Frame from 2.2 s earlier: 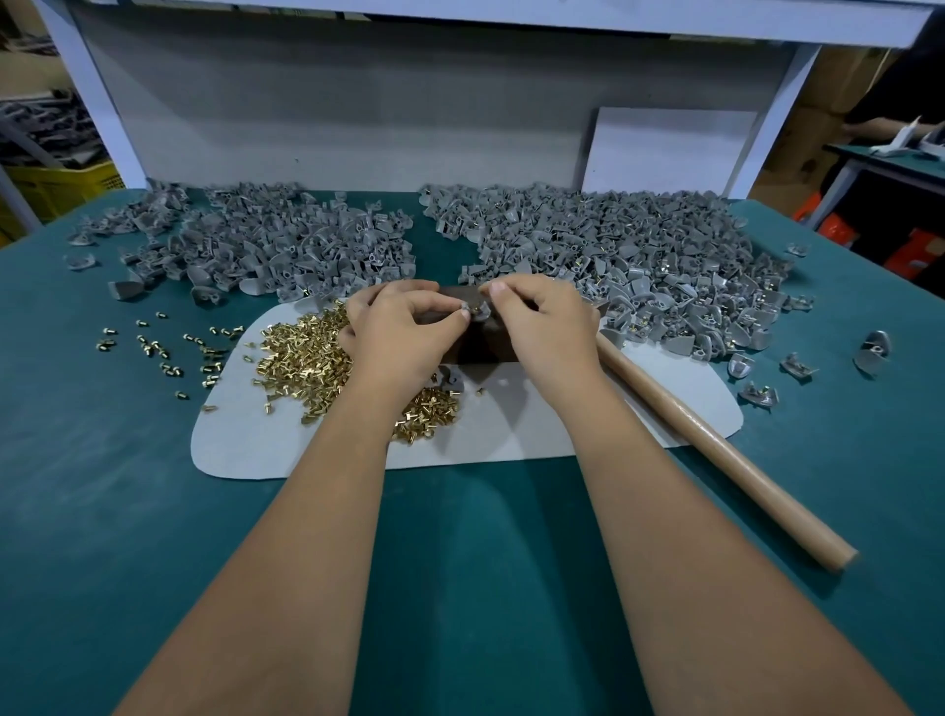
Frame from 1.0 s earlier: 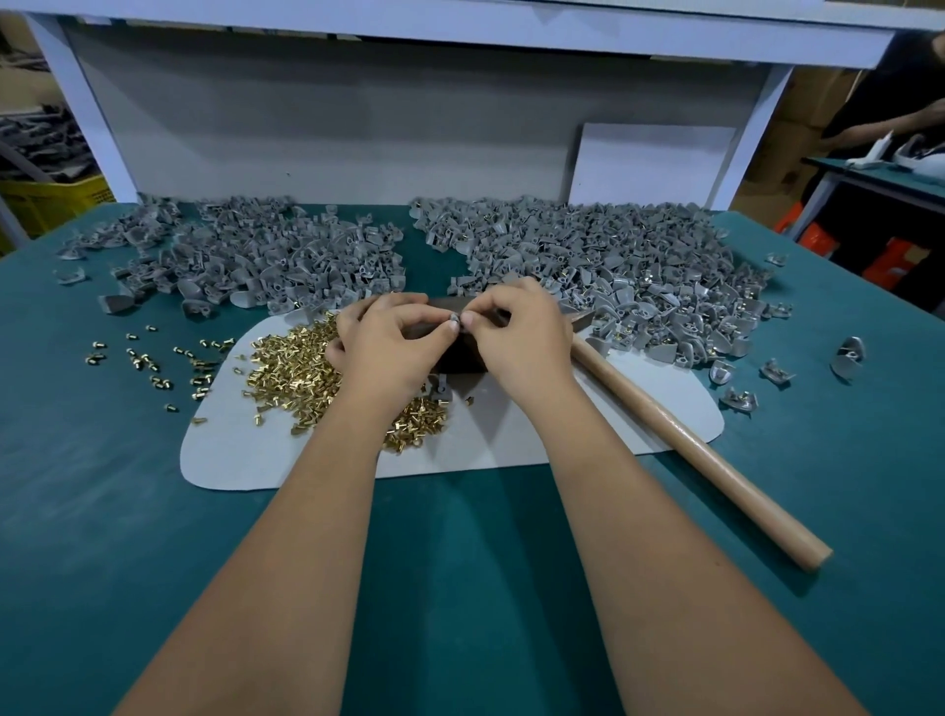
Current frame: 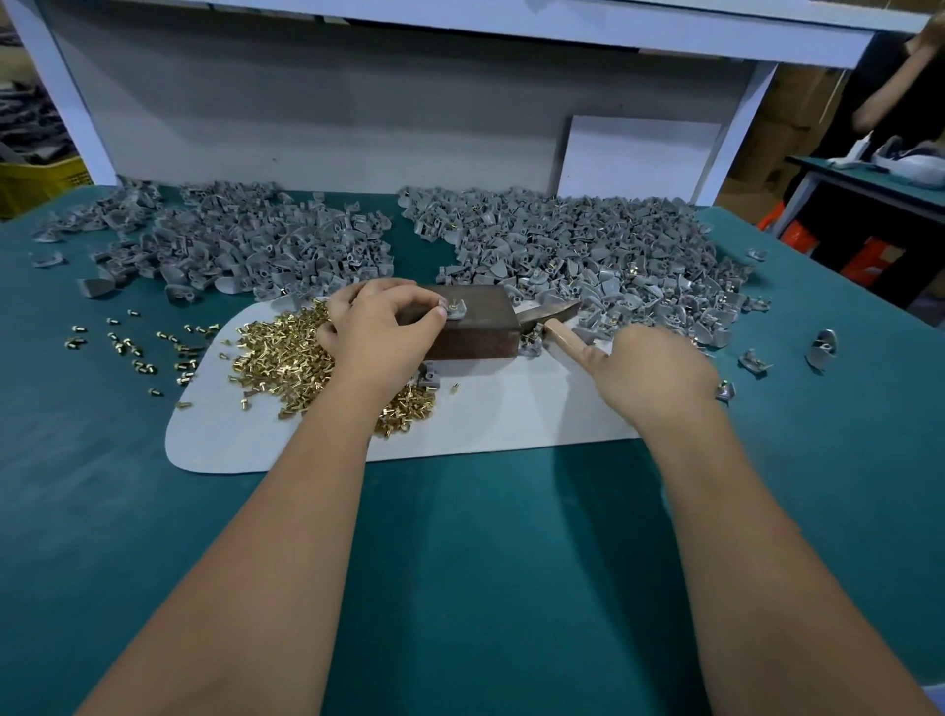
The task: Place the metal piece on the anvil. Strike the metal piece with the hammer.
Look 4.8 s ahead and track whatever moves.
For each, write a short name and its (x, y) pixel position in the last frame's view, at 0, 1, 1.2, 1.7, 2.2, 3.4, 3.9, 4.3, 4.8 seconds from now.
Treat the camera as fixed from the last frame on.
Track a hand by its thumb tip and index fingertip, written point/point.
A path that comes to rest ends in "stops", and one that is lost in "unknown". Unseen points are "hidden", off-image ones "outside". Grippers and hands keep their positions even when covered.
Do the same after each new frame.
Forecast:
wooden-handled hammer: (659, 410) (618, 350) (623, 342) (629, 337) (611, 339) (599, 346) (610, 346) (624, 357) (646, 393)
right hand: (588, 347)/(625, 373) (543, 304)/(544, 282) (548, 299)/(539, 239) (563, 320)/(539, 246) (546, 322)/(520, 248) (545, 330)/(515, 259) (557, 330)/(534, 252) (571, 310)/(568, 236) (596, 343)/(588, 331)

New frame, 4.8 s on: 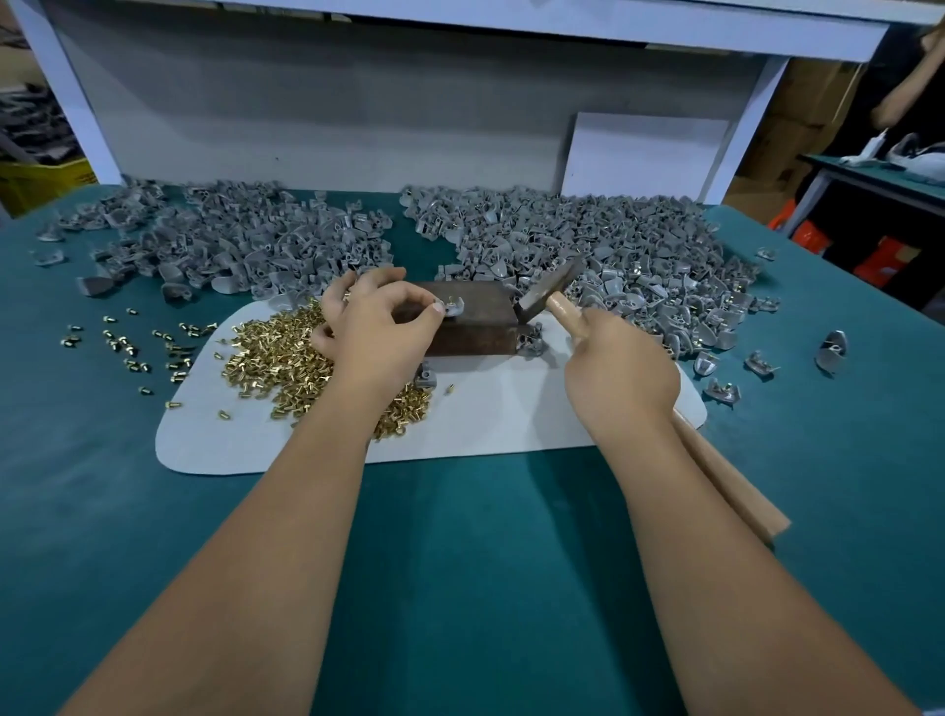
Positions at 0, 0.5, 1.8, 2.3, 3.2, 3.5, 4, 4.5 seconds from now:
wooden-handled hammer: (647, 396) (651, 414) (643, 399) (662, 388) (610, 369) (614, 368) (603, 350) (611, 352)
right hand: (596, 344)/(588, 332) (439, 265)/(467, 299) (568, 291)/(588, 297) (602, 331)/(619, 310) (541, 317)/(524, 242) (540, 329)/(524, 249) (557, 323)/(530, 246) (555, 319)/(515, 253)

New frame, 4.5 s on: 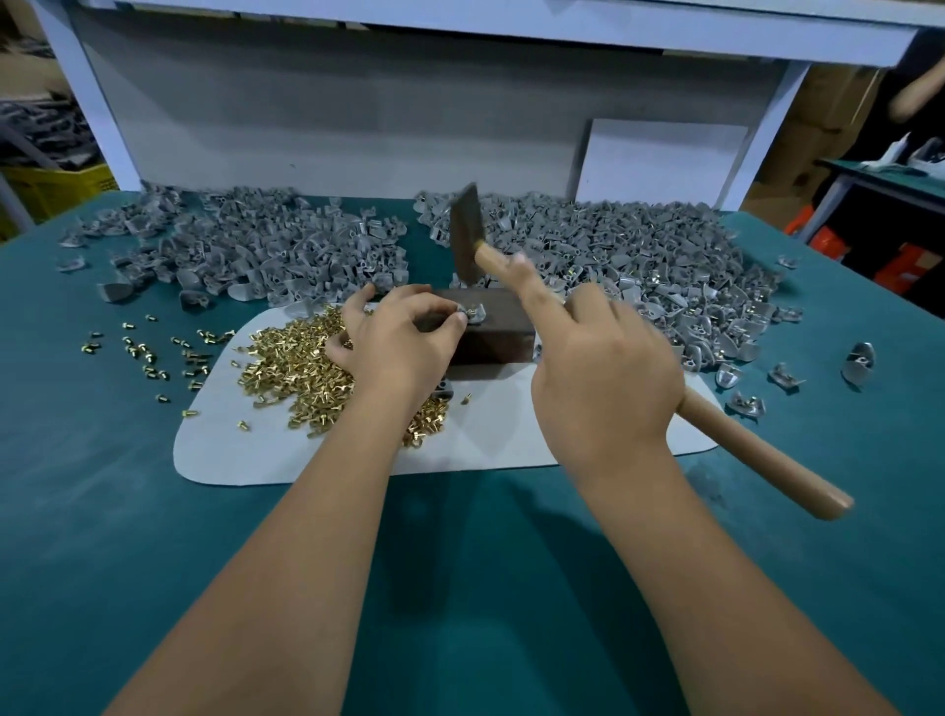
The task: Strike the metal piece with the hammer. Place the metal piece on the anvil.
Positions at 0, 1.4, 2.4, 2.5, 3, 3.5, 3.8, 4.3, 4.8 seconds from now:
wooden-handled hammer: (638, 369) (647, 373) (675, 435) stops
left hand: (465, 307)/(463, 317) (460, 307)/(464, 319) (461, 306)/(462, 316) (459, 306)/(460, 314) (460, 305)/(462, 317) (457, 304)/(460, 309) (460, 297)/(465, 286) (407, 306)/(446, 272) (297, 308)/(301, 282)
right hand: (575, 331)/(536, 264) (586, 326)/(584, 247) (505, 302)/(496, 290) (475, 296)/(469, 286) (472, 305)/(467, 313) (477, 313)/(468, 309) (470, 306)/(461, 293) (477, 254)/(494, 210) (337, 387)/(349, 370)

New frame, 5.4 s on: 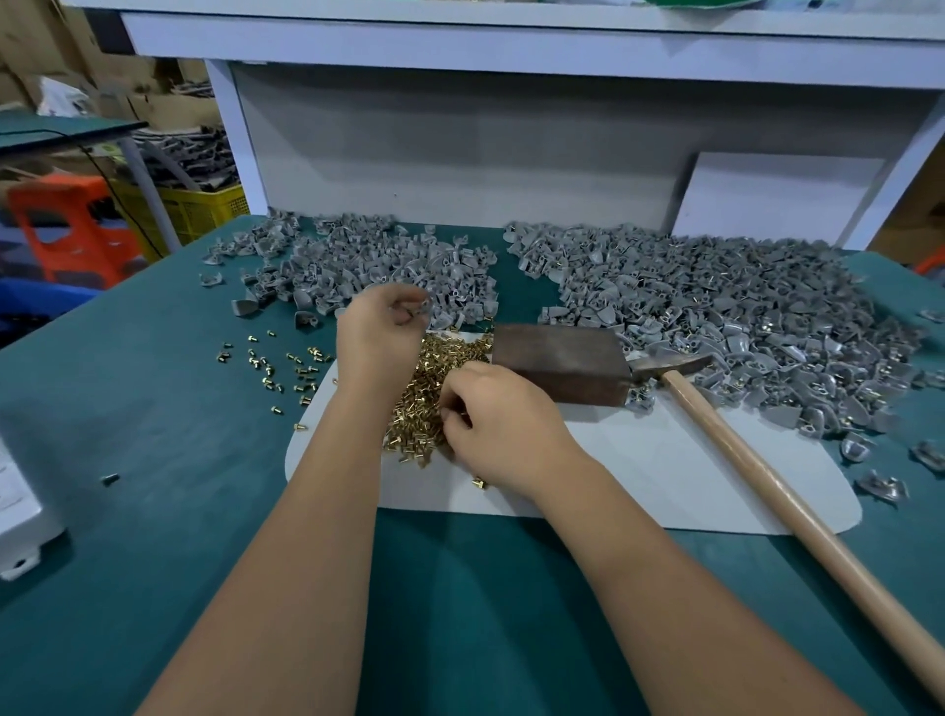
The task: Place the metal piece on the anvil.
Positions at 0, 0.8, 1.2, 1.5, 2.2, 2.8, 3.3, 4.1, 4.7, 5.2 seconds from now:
small grey metal piece: (412, 309) (543, 344) (544, 339) (540, 338) (546, 348) stops
left hand: (422, 313)/(426, 296) (530, 341)/(547, 312) (539, 328)/(542, 334) (534, 318)/(540, 332) (538, 336)/(543, 340) (540, 338)/(546, 341) (536, 337)/(541, 337) stops
right hand: (449, 401)/(445, 406) (588, 336)/(568, 310) (555, 344)/(544, 285) (549, 333)/(540, 321) (555, 340)/(547, 338) (548, 339)/(542, 343) (553, 341)/(546, 346) (549, 334)/(546, 343) (571, 322)/(549, 325) (553, 332)/(544, 337)

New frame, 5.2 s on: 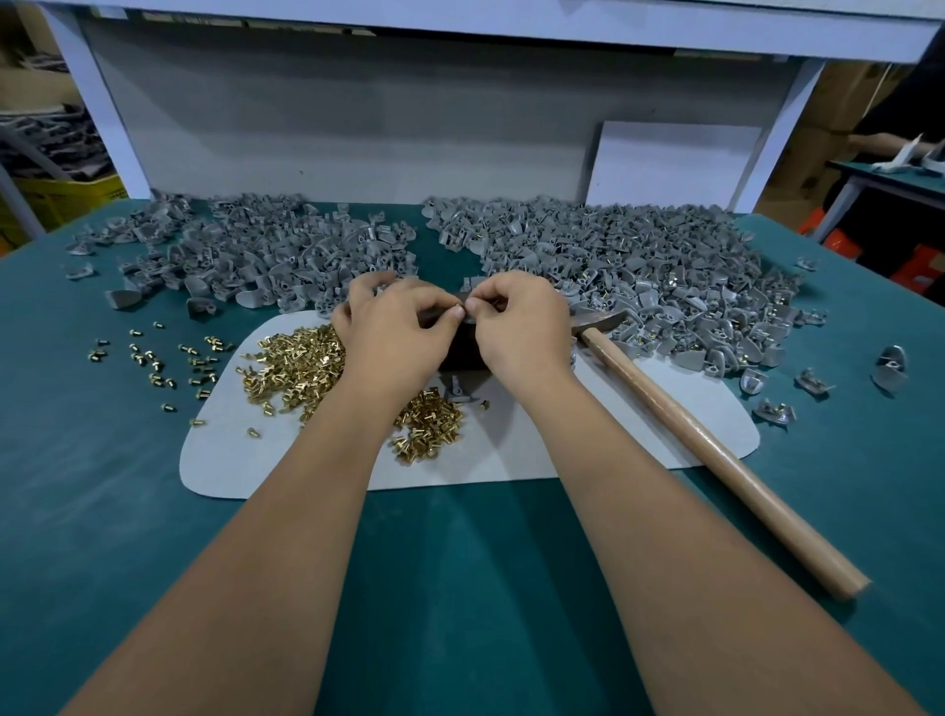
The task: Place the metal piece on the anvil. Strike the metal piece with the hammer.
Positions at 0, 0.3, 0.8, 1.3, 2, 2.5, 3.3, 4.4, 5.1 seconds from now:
wooden-handled hammer: (700, 444) (700, 444) (700, 444) (700, 444) (700, 380) (650, 345) (641, 339) (586, 347) (576, 350)
small grey metal piece: (465, 312) (464, 311) (464, 312) (471, 312) (475, 311) (475, 311) (475, 311) (489, 321) (481, 318)
left hand: (457, 299)/(461, 302) (457, 298)/(460, 304) (458, 299)/(462, 302) (458, 300)/(464, 307) (457, 304)/(459, 308) (460, 305)/(460, 304) (462, 306)/(460, 305) (478, 313)/(479, 311) (476, 314)/(475, 312)
right hand: (472, 296)/(464, 302) (471, 299)/(465, 303) (471, 298)/(463, 303) (555, 295)/(544, 285) (634, 300)/(648, 277) (573, 314)/(554, 232) (568, 310)/(545, 233) (493, 321)/(506, 289) (486, 312)/(487, 286)

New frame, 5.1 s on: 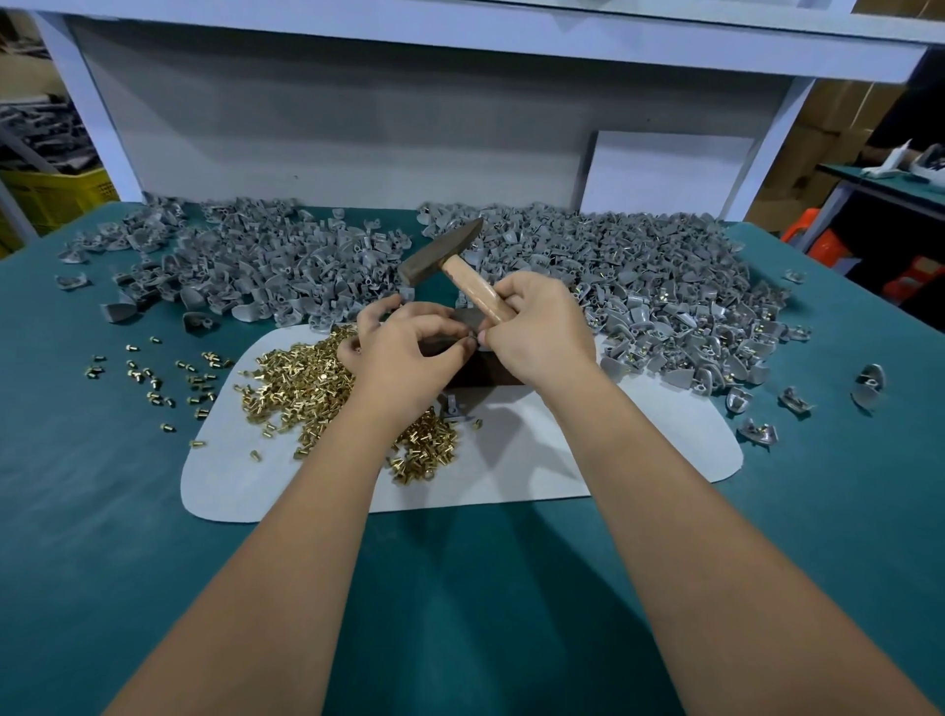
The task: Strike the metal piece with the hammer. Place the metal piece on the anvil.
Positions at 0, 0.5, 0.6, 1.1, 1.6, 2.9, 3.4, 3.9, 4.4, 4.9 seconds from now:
wooden-handled hammer: (569, 376) (570, 379) (574, 378) (644, 359) (645, 391) (636, 412) (632, 415) (691, 425) (702, 429) (710, 460)
right hand: (481, 332)/(482, 307) (481, 333)/(487, 309) (475, 333)/(488, 309) (549, 297)/(538, 254) (569, 352)/(549, 272) (545, 352)/(519, 278) (548, 353)/(529, 278) (638, 348)/(628, 310) (571, 335)/(570, 315) (475, 296)/(489, 310)

